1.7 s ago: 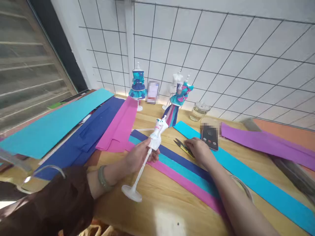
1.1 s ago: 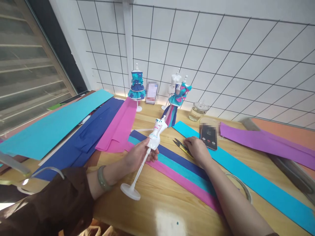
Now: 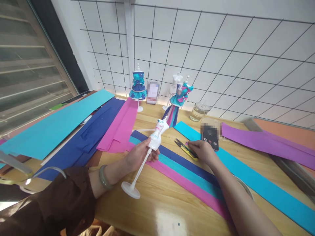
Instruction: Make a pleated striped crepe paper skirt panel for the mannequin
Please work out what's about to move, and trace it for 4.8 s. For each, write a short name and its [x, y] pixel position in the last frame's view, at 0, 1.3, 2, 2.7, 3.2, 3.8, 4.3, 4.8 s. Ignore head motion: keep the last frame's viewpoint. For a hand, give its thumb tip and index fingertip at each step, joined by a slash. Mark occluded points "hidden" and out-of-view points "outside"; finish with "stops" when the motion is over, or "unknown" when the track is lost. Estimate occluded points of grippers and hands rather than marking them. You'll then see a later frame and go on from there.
white miniature mannequin on a stand: [155, 143] [156, 143] [159, 149] [160, 151] [162, 156] [164, 164] stops
left hand: [151, 137]/[159, 147] [151, 139]/[159, 145] [155, 145]/[163, 150] [155, 147]/[164, 152] [156, 157]/[165, 157] [162, 171]/[169, 168] [160, 167]/[168, 163] [162, 172]/[166, 164]
right hand: [190, 145]/[187, 144] [170, 151]/[165, 145] [167, 155]/[165, 159] [177, 143]/[170, 150] [174, 146]/[171, 156] [176, 145]/[174, 146] [179, 143]/[178, 150] [176, 145]/[173, 147]

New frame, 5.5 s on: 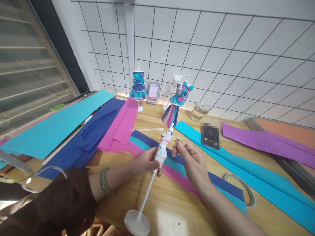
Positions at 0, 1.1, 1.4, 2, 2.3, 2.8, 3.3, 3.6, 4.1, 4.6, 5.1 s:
white miniature mannequin on a stand: [160, 156] [157, 152] [157, 152] [161, 156] [164, 163] [155, 164] [141, 139] [143, 140] [153, 132] [153, 131] [177, 119]
left hand: [161, 164]/[165, 159] [167, 165]/[163, 150] [167, 165]/[162, 152] [170, 171]/[168, 149] [162, 155]/[166, 148] [161, 152]/[163, 143] [142, 127]/[146, 124] [143, 128]/[145, 121] [155, 147]/[159, 144] [156, 146]/[161, 140] [141, 130]/[144, 126]
right hand: [180, 143]/[175, 153] [176, 143]/[174, 141] [178, 140]/[176, 143] [183, 135]/[174, 135] [178, 138]/[171, 143] [176, 139]/[167, 141] [164, 149]/[161, 144] [141, 171]/[142, 175] [150, 160]/[150, 165] [155, 155]/[151, 157] [168, 132]/[166, 135]

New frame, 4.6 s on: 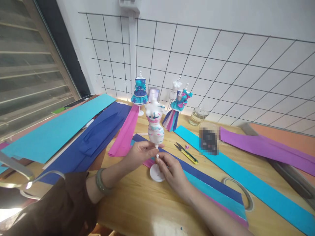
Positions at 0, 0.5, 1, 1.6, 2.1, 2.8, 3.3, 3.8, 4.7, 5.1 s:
white miniature mannequin on a stand: [156, 136] [178, 124] [177, 122] stops
navy, teal and pink striped crepe paper panel: [188, 178] [188, 178] [177, 173] [178, 174] [181, 170] [179, 175] [184, 181] [185, 183] [182, 181] [181, 179]
left hand: [159, 150]/[163, 145] [144, 134]/[146, 130] [136, 127]/[140, 135] [127, 123]/[135, 127] [131, 124]/[135, 125] [145, 143]/[142, 140] [145, 143]/[143, 138] [145, 142]/[143, 142] [140, 138]/[137, 130] [138, 137]/[135, 129]
right hand: [158, 159]/[154, 161] [169, 137]/[166, 139] [170, 140]/[167, 139] [174, 156]/[172, 156] [182, 156]/[183, 161] [190, 172]/[187, 169] unknown

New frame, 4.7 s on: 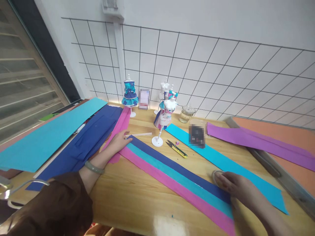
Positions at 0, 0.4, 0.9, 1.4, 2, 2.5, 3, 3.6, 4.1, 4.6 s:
navy, teal and pink striped crepe paper panel: [172, 175] [171, 173] [171, 173] [170, 173] [166, 170] stops
roll of white double-sided tape: [218, 178] [219, 177] [218, 151] [208, 157] [175, 151] [164, 144] [163, 142] [164, 141] [167, 140] [165, 142]
left hand: [133, 138]/[130, 132] [130, 138]/[127, 130] [130, 137]/[128, 129] [126, 130]/[127, 127] [147, 148]/[147, 143] [152, 155]/[150, 156] [149, 152]/[150, 153] [150, 166]/[154, 167] [152, 167]/[154, 170] [152, 158]/[152, 157]

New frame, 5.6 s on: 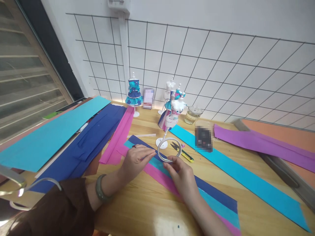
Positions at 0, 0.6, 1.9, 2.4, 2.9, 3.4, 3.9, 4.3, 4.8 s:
roll of white double-sided tape: [169, 149] [172, 156] [178, 155] [180, 154] [181, 154] [186, 151] [187, 150] [188, 148] [188, 147]
left hand: [154, 155]/[158, 154] [152, 153]/[156, 150] [154, 153]/[153, 156] [155, 154]/[156, 155] [156, 154]/[156, 155] [152, 145]/[153, 150] [159, 143]/[159, 136] [171, 133]/[168, 128] [170, 131]/[169, 130]
right hand: [165, 163]/[166, 160] [167, 164]/[167, 167] [170, 160]/[172, 164] [172, 160]/[173, 162] [173, 159]/[175, 159] [180, 155]/[182, 156] [182, 154]/[181, 154] [183, 153]/[182, 154] [183, 153]/[182, 146]

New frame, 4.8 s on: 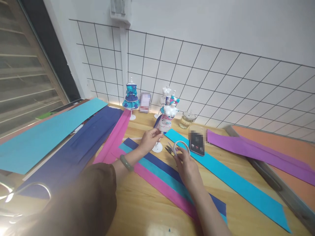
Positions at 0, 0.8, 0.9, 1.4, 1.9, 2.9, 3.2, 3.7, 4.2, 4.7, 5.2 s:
roll of white double-sided tape: [182, 151] [180, 146] [180, 147] [180, 145] [180, 135] [180, 139] [179, 141] [179, 146] [180, 146] [185, 156] [182, 158]
left hand: [164, 135]/[164, 134] [167, 137]/[166, 137] [167, 137]/[166, 137] [166, 135]/[167, 135] [167, 132]/[167, 136] [171, 135]/[172, 138] [167, 136]/[166, 138] [168, 140]/[167, 137] [168, 142]/[163, 138] [172, 143]/[169, 147] [177, 154]/[171, 154]
right hand: [177, 157]/[176, 149] [177, 158]/[174, 148] [177, 158]/[174, 149] [179, 150]/[178, 143] [176, 134]/[179, 134] [180, 134]/[178, 134] [180, 135]/[178, 136] [177, 139]/[175, 142] [177, 139]/[175, 142] [181, 147]/[178, 141] [184, 161]/[179, 150]

